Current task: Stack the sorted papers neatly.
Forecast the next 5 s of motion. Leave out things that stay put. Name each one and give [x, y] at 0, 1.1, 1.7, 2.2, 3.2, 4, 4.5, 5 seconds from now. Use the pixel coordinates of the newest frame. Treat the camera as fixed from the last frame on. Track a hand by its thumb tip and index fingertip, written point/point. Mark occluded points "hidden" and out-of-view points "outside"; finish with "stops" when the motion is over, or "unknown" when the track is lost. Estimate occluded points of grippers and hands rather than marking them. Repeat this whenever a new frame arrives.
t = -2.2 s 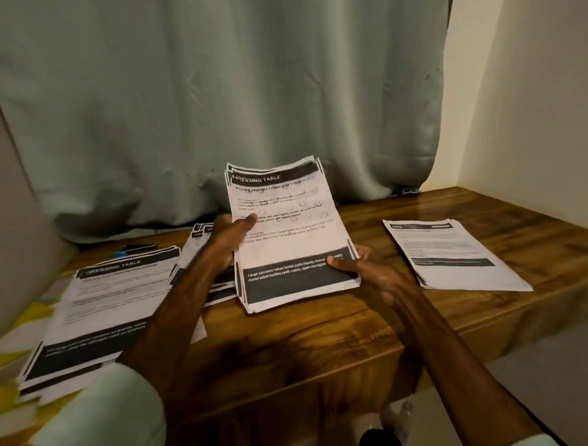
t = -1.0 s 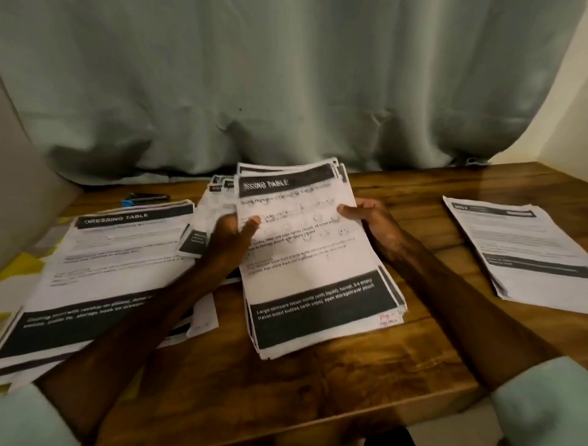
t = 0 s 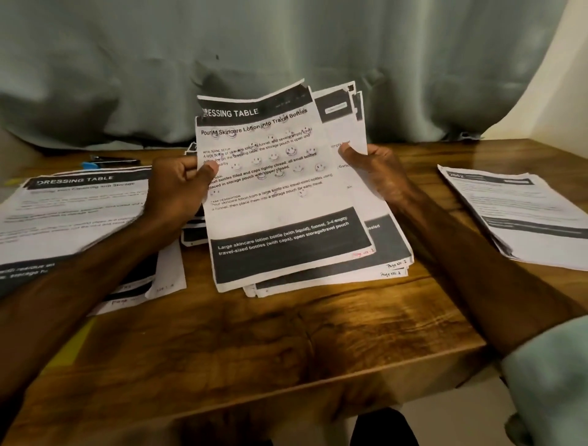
paper stack topped by skincare lotion page: [285, 189] [272, 207] [266, 204] [269, 197] [264, 209] [266, 208] [270, 188] [272, 206]
left hand: [215, 160]/[222, 163] [223, 171]/[221, 156] [219, 166]/[218, 156] [212, 156]/[212, 152] [218, 154]/[217, 157] [218, 151]/[218, 154] [207, 135]/[217, 145] [219, 149]/[221, 153]
right hand: [340, 151]/[336, 156] [350, 179]/[358, 180] [357, 159]/[364, 157] [380, 138]/[378, 140] [350, 140]/[336, 161] [352, 178]/[367, 183] [350, 136]/[346, 138] [326, 145]/[314, 150]

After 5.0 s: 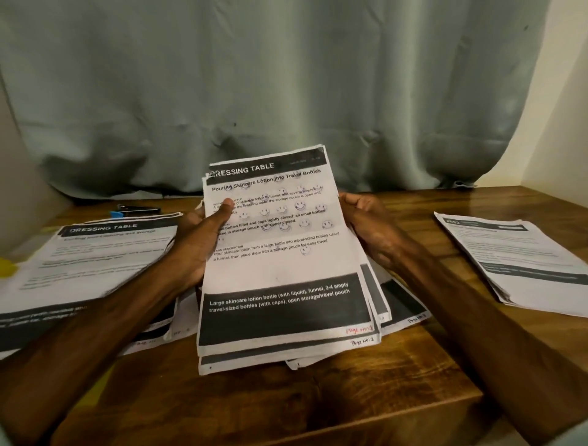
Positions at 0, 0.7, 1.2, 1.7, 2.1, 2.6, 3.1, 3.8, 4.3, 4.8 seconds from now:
paper stack topped by skincare lotion page: [280, 253] [280, 222] [312, 146] [320, 179] [269, 200] [264, 224] [256, 221] [255, 222] [260, 236] [257, 235]
Kitchen 34 spray bottle sheet: [397, 308] [397, 308] [397, 308] [397, 308] [397, 308] [397, 308] [397, 308] [397, 308] [397, 308] [350, 307]
left hand: [234, 202]/[235, 205] [246, 190]/[248, 187] [269, 136]/[270, 130] [279, 161]/[281, 160] [230, 177]/[230, 178] [237, 206]/[234, 199] [227, 214]/[224, 203] [217, 206]/[216, 197] [223, 219]/[225, 208] [223, 222]/[224, 213]
right hand: [329, 199]/[318, 202] [312, 210]/[308, 194] [360, 153]/[361, 135] [359, 180]/[355, 169] [361, 263]/[347, 252] [358, 269]/[348, 260] [368, 267]/[356, 262] [387, 239]/[371, 252] [364, 265]/[374, 257] [365, 267]/[364, 256]

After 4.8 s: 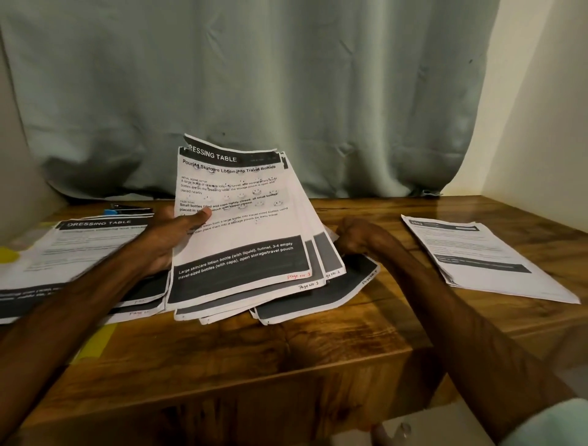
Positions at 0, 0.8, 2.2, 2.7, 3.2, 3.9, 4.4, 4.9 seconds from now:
paper stack topped by skincare lotion page: [241, 225] [246, 267] [249, 308] stops
Kitchen 34 spray bottle sheet: [322, 290] [352, 149] [229, 208] [228, 213] [228, 212] [230, 213] stops
left hand: [211, 215]/[212, 208] [231, 252]/[214, 204] [197, 197]/[194, 191] [197, 200]/[195, 195] [199, 199]/[196, 194] [202, 200]/[199, 196] [204, 199]/[202, 196] [208, 201]/[207, 197]
right hand: [335, 255]/[335, 247] [377, 181]/[380, 181] [335, 200]/[334, 201] [341, 198]/[339, 199] [339, 197]/[337, 196] [330, 199]/[328, 197] [328, 197]/[323, 199] [326, 199]/[321, 202]

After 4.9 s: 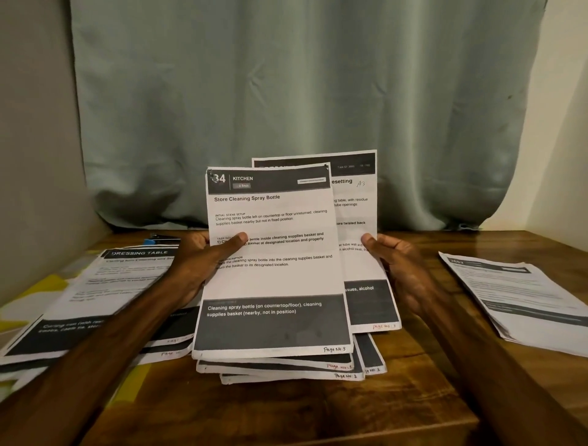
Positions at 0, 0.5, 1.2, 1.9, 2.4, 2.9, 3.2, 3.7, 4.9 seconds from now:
Kitchen 34 spray bottle sheet: [272, 257] [273, 260] [300, 256] [334, 280] [331, 281] [334, 264] [290, 203] [134, 185] [87, 180]
Dressing Table cleaning and resetting sheet: [349, 239] [356, 240] [390, 246] [415, 269] [411, 269] [407, 253] [373, 197] [274, 184] [230, 224]
left hand: [244, 238]/[244, 233] [246, 238]/[245, 234] [280, 231]/[274, 230] [324, 259]/[318, 259] [319, 260]/[313, 259] [311, 244]/[306, 242] [265, 188]/[259, 192] [104, 199]/[104, 202] [62, 207]/[77, 205]
right hand: [362, 238]/[357, 240] [365, 240]/[358, 242] [388, 241]/[383, 246] [414, 260]/[409, 268] [413, 269]/[408, 267] [420, 261]/[412, 257] [400, 214]/[392, 211] [312, 214]/[309, 209] [272, 250]/[266, 249]

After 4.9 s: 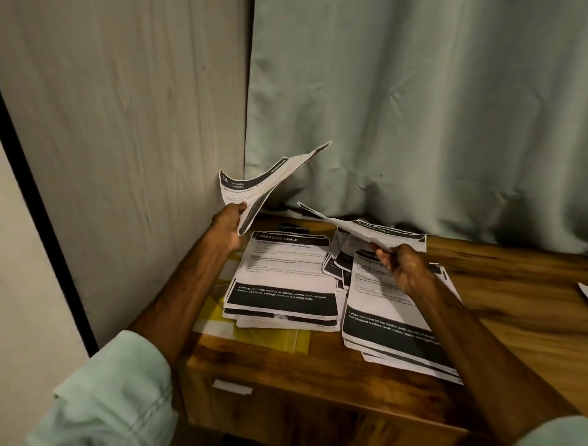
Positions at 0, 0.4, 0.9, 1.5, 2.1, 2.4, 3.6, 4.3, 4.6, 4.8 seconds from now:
paper stack topped by skincare lotion page: [390, 308] [390, 308] [390, 308] [390, 308] [390, 308] [390, 308] [390, 308] [390, 308] [451, 332] [455, 321]
Kitchen 34 spray bottle sheet: [262, 186] [270, 188] [269, 198] [272, 204] [296, 222] [319, 242] [413, 244] [382, 285] [381, 283] [377, 279]
Dressing Table cleaning and resetting sheet: [360, 230] [356, 218] [357, 234] [341, 226] [335, 250] [329, 249] [304, 244] stops
left hand: [248, 205]/[253, 203] [256, 202]/[265, 207] [260, 212]/[270, 213] [263, 220]/[267, 218] [273, 223]/[276, 225] [289, 223]/[291, 224] [379, 229]/[381, 230] [355, 270]/[352, 268] [354, 270]/[351, 268] [352, 266]/[347, 267]
right hand: [391, 255]/[384, 253] [392, 255]/[384, 249] [390, 250]/[385, 251] [369, 229]/[360, 230] [361, 239]/[370, 238] [390, 247]/[379, 243] [479, 282]/[474, 301] [451, 306]/[464, 301] [443, 320]/[446, 307] [464, 322]/[468, 309]

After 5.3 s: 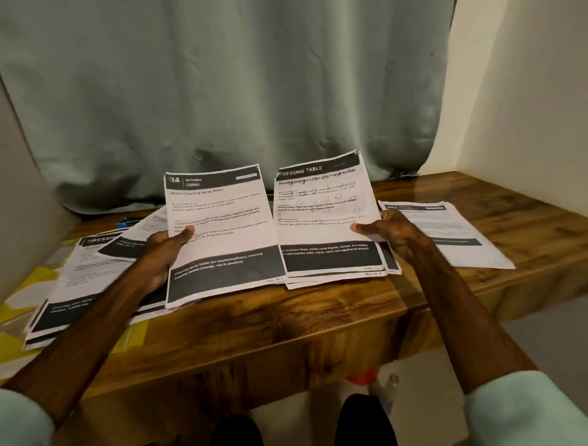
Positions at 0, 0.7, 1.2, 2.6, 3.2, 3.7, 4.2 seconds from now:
paper stack topped by skincare lotion page: [326, 216] [330, 236] [329, 233] [339, 244] [326, 252] [323, 261] [326, 267]
Kitchen 34 spray bottle sheet: [222, 232] [259, 242] [268, 248] [273, 249] [251, 247] stops
left hand: [195, 229]/[196, 230] [236, 235]/[237, 238] [245, 238]/[245, 237] [251, 251]/[249, 246] [237, 244]/[228, 239] stops
right hand: [351, 228]/[353, 222] [343, 249]/[346, 239] [342, 246]/[347, 234] [348, 240]/[349, 240] [359, 224]/[355, 242] [352, 239]/[359, 242] [354, 242]/[356, 238]

